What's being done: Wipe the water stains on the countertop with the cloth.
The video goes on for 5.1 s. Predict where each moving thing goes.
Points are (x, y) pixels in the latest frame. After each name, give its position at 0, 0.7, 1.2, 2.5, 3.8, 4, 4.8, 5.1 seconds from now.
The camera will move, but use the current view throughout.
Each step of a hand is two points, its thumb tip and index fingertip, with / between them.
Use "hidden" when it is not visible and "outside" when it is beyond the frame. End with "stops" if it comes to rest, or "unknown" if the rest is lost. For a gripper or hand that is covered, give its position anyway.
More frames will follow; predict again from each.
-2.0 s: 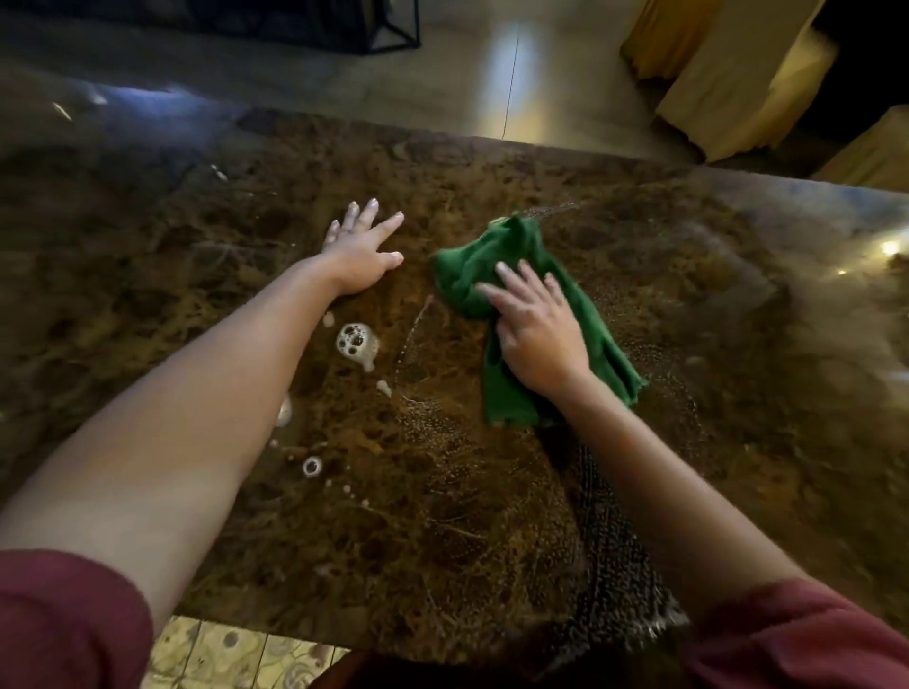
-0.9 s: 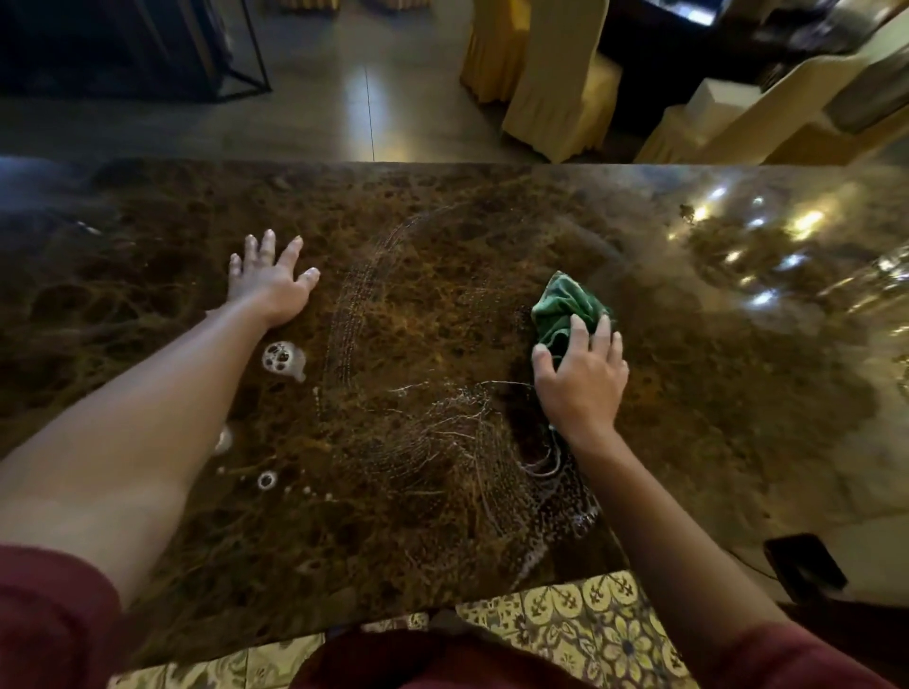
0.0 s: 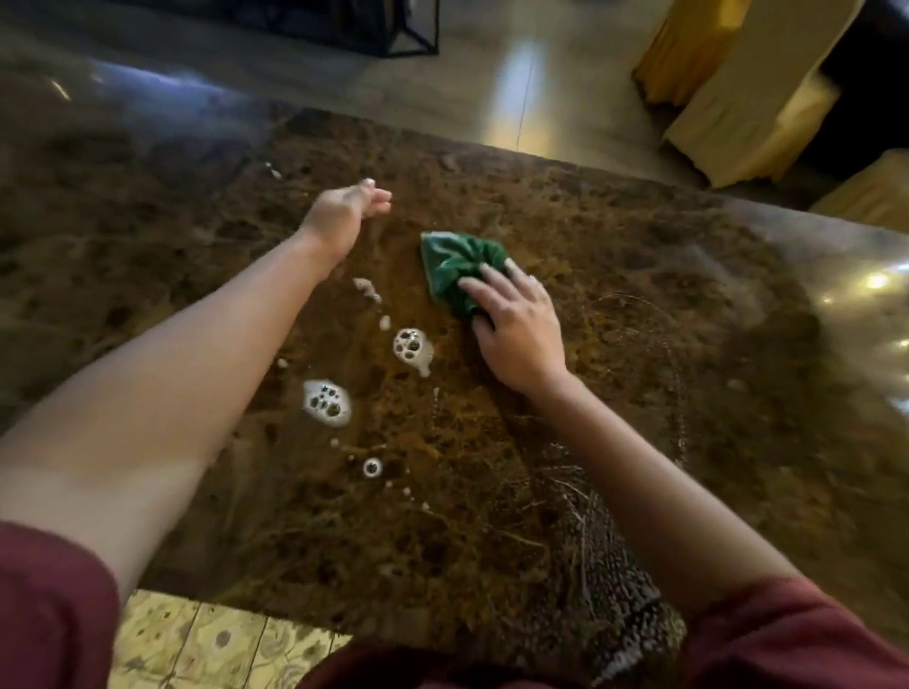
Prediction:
green cloth: (469, 277) (478, 246) (272, 362) (284, 166) (448, 339) (447, 353) (303, 526) (402, 402)
left hand: (373, 188)/(398, 210) (275, 273)/(272, 242) (206, 289)/(188, 253) (201, 288)/(184, 251) (227, 311)/(213, 274) (211, 310)/(206, 274) (197, 318)/(195, 280) (196, 317)/(195, 281)
right hand: (476, 321)/(465, 286) (475, 271)/(476, 236) (319, 401)/(283, 379) (280, 147)/(262, 122) (477, 340)/(459, 294) (440, 339)/(446, 311) (314, 515)/(285, 487) (445, 359)/(430, 344)

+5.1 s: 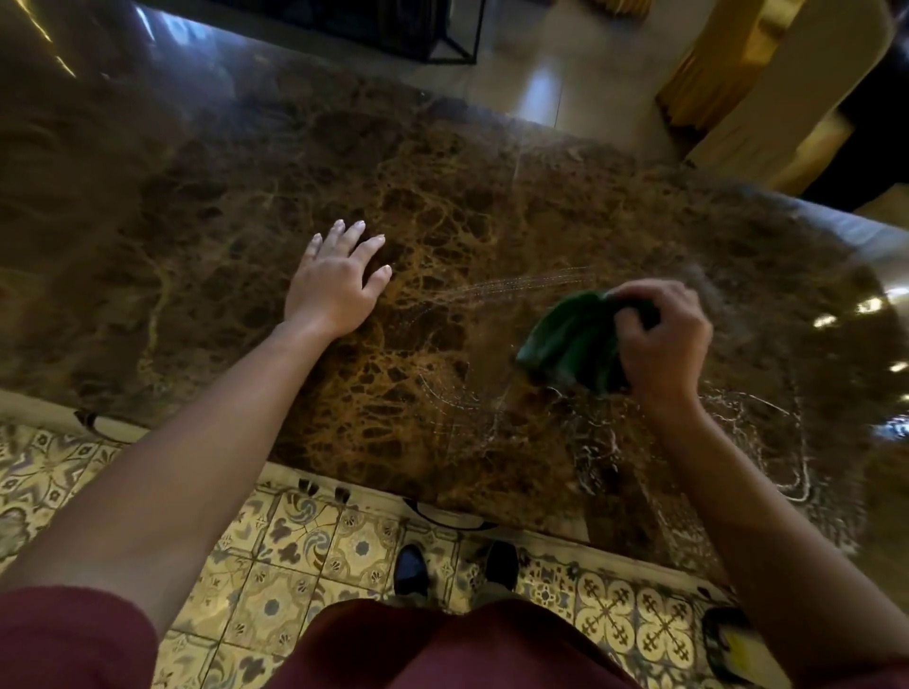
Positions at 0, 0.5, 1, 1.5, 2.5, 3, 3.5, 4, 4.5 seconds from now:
green cloth: (582, 345) (501, 323) (615, 286) (609, 288) (631, 291) (648, 301) (496, 398) (744, 406) outside
left hand: (385, 267)/(375, 237) (383, 263)/(375, 233) (386, 262)/(377, 232) (385, 262)/(377, 233) (387, 262)/(378, 232) (386, 262)/(377, 233) (387, 269)/(377, 241) (750, 366)/(735, 352) outside
right hand: (631, 307)/(616, 295) (508, 342)/(495, 315) (607, 286)/(611, 267) (601, 297)/(605, 274) (622, 301)/(628, 281) (645, 315)/(652, 295) (514, 410)/(507, 385) (782, 403)/(803, 345) outside

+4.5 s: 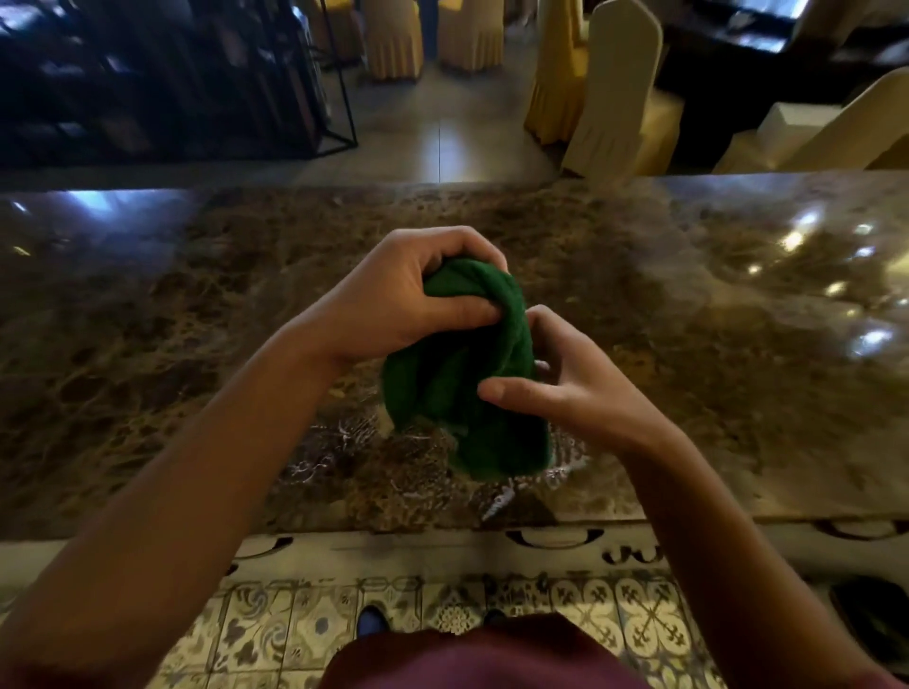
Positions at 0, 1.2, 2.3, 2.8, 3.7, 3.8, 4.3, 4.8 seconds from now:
green cloth: (463, 369) (753, 329) (656, 418) (537, 369) (438, 290) (427, 285) (352, 284) (245, 339)
left hand: (497, 312)/(505, 281) (655, 270)/(663, 251) (375, 350)/(344, 310) (358, 359)/(345, 310) (306, 336)/(297, 291) (249, 334)/(231, 288) (138, 394)/(115, 357) (48, 401)/(64, 387)
right hand: (486, 390)/(494, 344) (843, 311)/(855, 285) (609, 384)/(617, 352) (492, 338)/(509, 309) (401, 265)/(438, 245) (390, 260)/(422, 239) (310, 272)/(330, 245) (193, 344)/(189, 316)

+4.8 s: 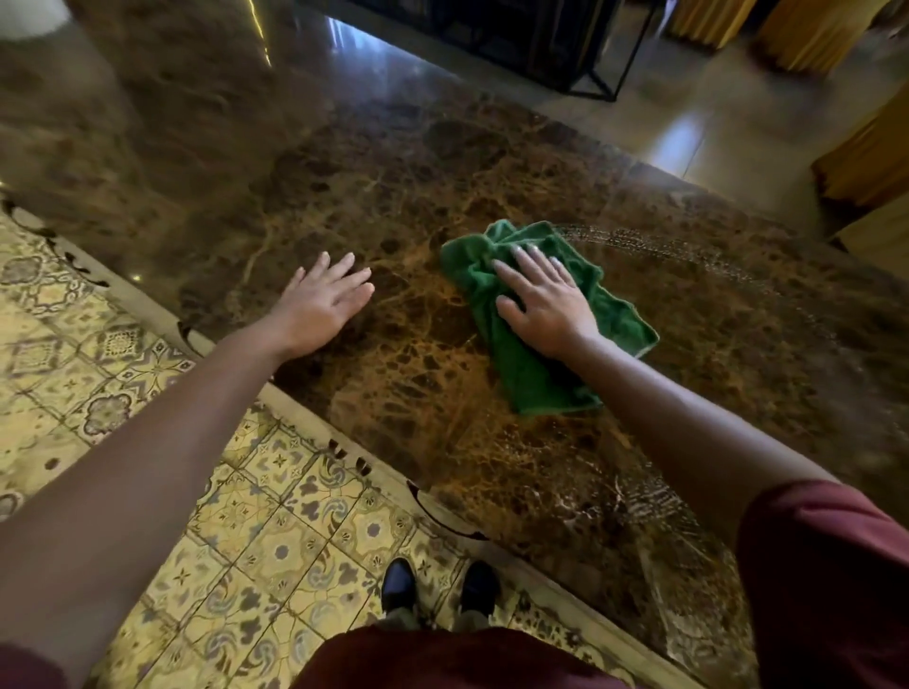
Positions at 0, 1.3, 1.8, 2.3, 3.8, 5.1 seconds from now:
green cloth: (540, 315) (765, 354) (841, 353) (701, 273) (797, 301) (765, 382)
left hand: (367, 287)/(368, 270) (450, 246)/(437, 228) (437, 249)/(428, 226) (403, 254)/(395, 230) (465, 262)/(451, 228) (455, 276)/(447, 239)
right hand: (498, 296)/(497, 259) (720, 333)/(752, 331) (802, 313)/(838, 314) (653, 249)/(677, 234) (784, 277)/(801, 263) (756, 368)/(793, 340)

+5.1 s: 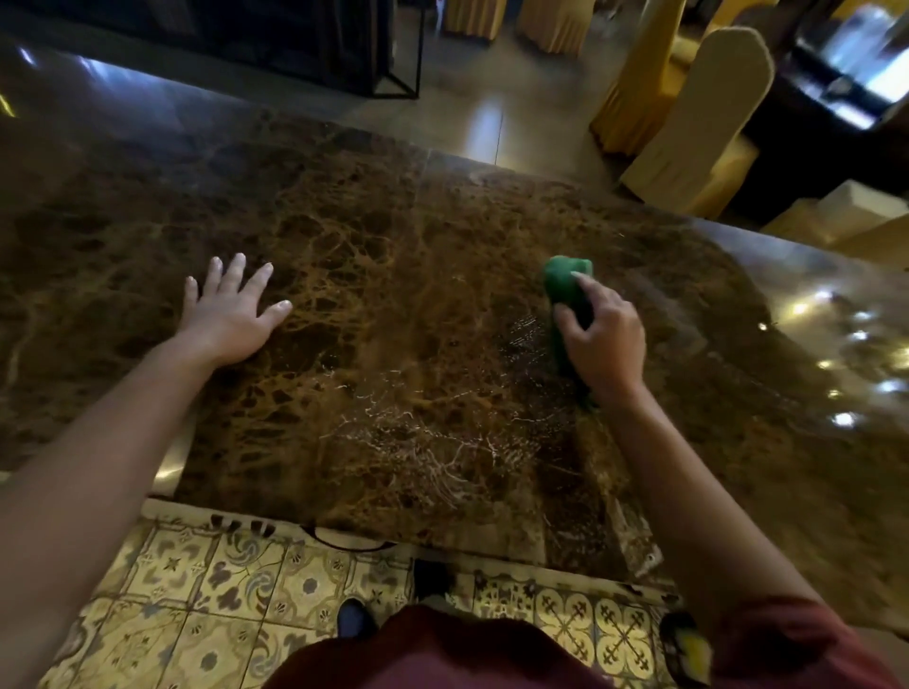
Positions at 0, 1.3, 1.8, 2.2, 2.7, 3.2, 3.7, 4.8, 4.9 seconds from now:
green cloth: (574, 315) (553, 288) (345, 397) (447, 358) (528, 335) (410, 310) (331, 492) (289, 491) (290, 499)
left hand: (285, 302)/(266, 266) (272, 295)/(261, 264) (271, 295)/(264, 264) (272, 294)/(263, 264) (271, 295)/(263, 265) (270, 294)/(263, 265) (269, 295)/(263, 265) (272, 306)/(262, 275) (266, 305)/(255, 278)
right hand: (563, 306)/(582, 276) (533, 311)/(549, 282) (346, 442)/(319, 415) (464, 330)/(463, 295) (511, 322)/(547, 295) (404, 318)/(393, 288) (348, 502)/(327, 487) (298, 513)/(287, 451) (312, 529)/(290, 474)

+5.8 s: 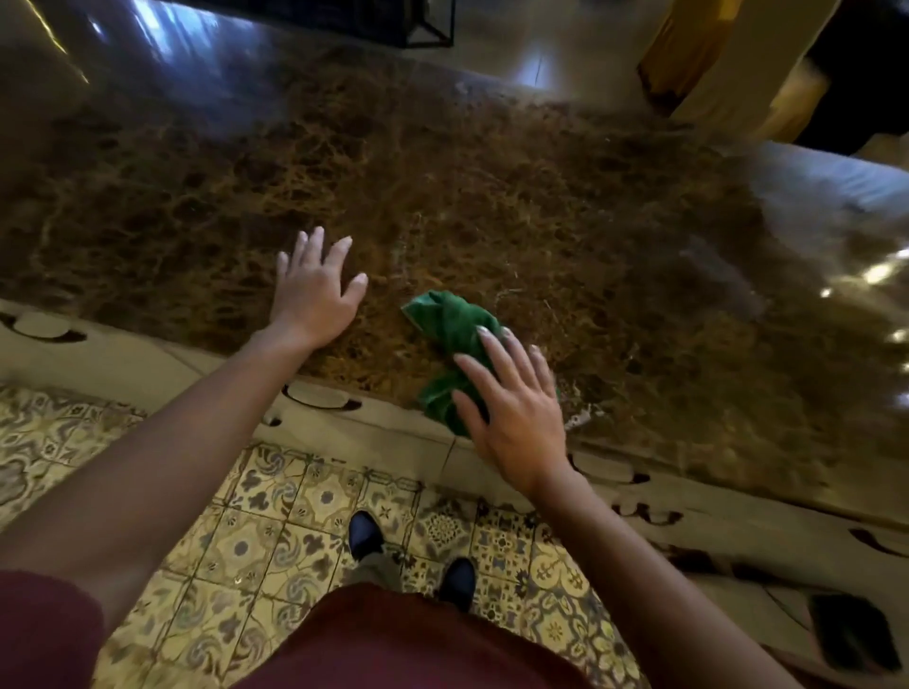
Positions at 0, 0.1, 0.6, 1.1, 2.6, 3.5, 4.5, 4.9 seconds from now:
green cloth: (457, 355) (522, 365) (564, 272) (612, 284) (669, 331) (571, 171) (534, 306) (609, 355)
left hand: (361, 274)/(345, 241) (380, 281)/(361, 248) (385, 279)/(362, 250) (316, 245)/(284, 218) (392, 246)/(373, 220) (344, 212)/(321, 188) (469, 232)/(472, 233) (592, 283)/(600, 259)
right hand: (461, 392)/(464, 355) (524, 394)/(529, 360) (555, 281)/(567, 254) (596, 305)/(621, 280) (658, 366)/(659, 333) (549, 162)/(562, 152) (568, 251)/(550, 242) (685, 264)/(600, 273)

